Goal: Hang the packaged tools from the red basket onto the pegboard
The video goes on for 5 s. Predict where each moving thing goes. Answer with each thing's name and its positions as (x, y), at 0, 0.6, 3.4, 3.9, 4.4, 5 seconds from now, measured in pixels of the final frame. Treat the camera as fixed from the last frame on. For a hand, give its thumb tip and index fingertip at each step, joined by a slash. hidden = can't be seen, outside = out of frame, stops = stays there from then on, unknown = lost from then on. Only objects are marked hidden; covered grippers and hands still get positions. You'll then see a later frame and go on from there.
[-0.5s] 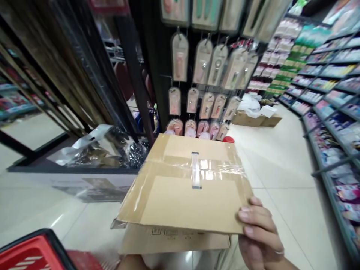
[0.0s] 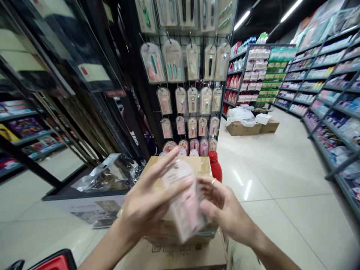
packaged pink nail clipper set: (186, 201) (210, 151) hidden hidden hidden hidden
packaged nail clipper with ring: hidden hidden hidden hidden (87, 238) (208, 130)
left hand: (190, 177)/(199, 169) (208, 148)/(209, 153) unknown
right hand: (204, 201)/(196, 180) (218, 158)/(212, 154) outside unknown

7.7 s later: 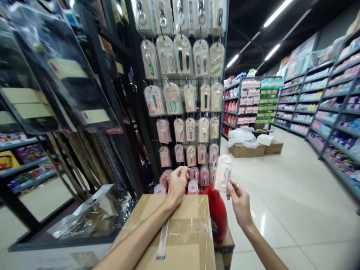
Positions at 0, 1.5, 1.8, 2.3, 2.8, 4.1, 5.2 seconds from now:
packaged nail clipper with ring: (223, 173) (198, 175) (198, 176) (200, 176) (202, 175) (206, 172) (204, 175)
left hand: (189, 166)/(193, 172) (191, 175)/(192, 180) (192, 176)/(191, 183) (194, 176)/(193, 183) (196, 174)/(196, 182) (201, 178)/(202, 184) (195, 183)/(196, 189)
right hand: (228, 183)/(225, 180) (200, 184)/(198, 182) (202, 185)/(200, 183) (203, 185)/(201, 182) (205, 184)/(203, 182) (206, 186)/(205, 183) (205, 181)/(202, 183)

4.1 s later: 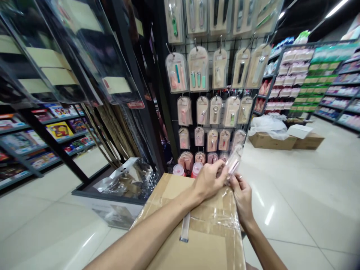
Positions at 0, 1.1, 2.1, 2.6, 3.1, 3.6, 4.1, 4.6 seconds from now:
packaged nail clipper with ring: (233, 162) (227, 164) hidden (260, 104) hidden hidden hidden hidden
left hand: (228, 168)/(227, 174) (216, 171)/(216, 177) unknown

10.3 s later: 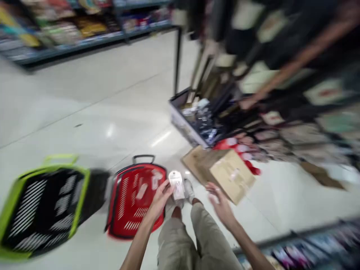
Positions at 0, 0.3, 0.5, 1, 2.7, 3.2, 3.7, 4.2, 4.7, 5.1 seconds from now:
packaged small metal clipper: (177, 184) (259, 196) (287, 198) (295, 196) hidden hidden hidden hidden hidden hidden
packaged pink nail clipper: hidden hidden hidden hidden hidden hidden (144, 188) (178, 183) (344, 219) outside
left hand: (174, 185)/(175, 179) (256, 193)/(252, 189) (282, 194)/(277, 191) (294, 196)/(286, 191) (153, 208)/(151, 210) unknown
right hand: (202, 192)/(202, 182) (268, 199)/(263, 197) (299, 205)/(291, 202) (303, 202)/(296, 200) (214, 210)/(212, 206) unknown

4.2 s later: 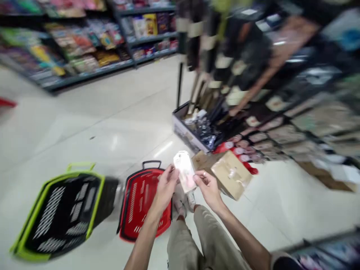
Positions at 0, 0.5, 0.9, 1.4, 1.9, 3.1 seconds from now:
packaged pink nail clipper: (185, 170) (306, 190) (342, 197) (308, 192) (281, 189) (245, 134)
left hand: (181, 172)/(182, 165) (316, 199)/(298, 186) (354, 210)/(327, 194) (309, 198)/(291, 189) (282, 187)/(273, 184) (241, 135)/(241, 134)
right hand: (193, 177)/(191, 176) (317, 202)/(303, 198) outside/(340, 201) (332, 202)/(312, 199) (296, 194)/(285, 193) (251, 135)/(248, 136)

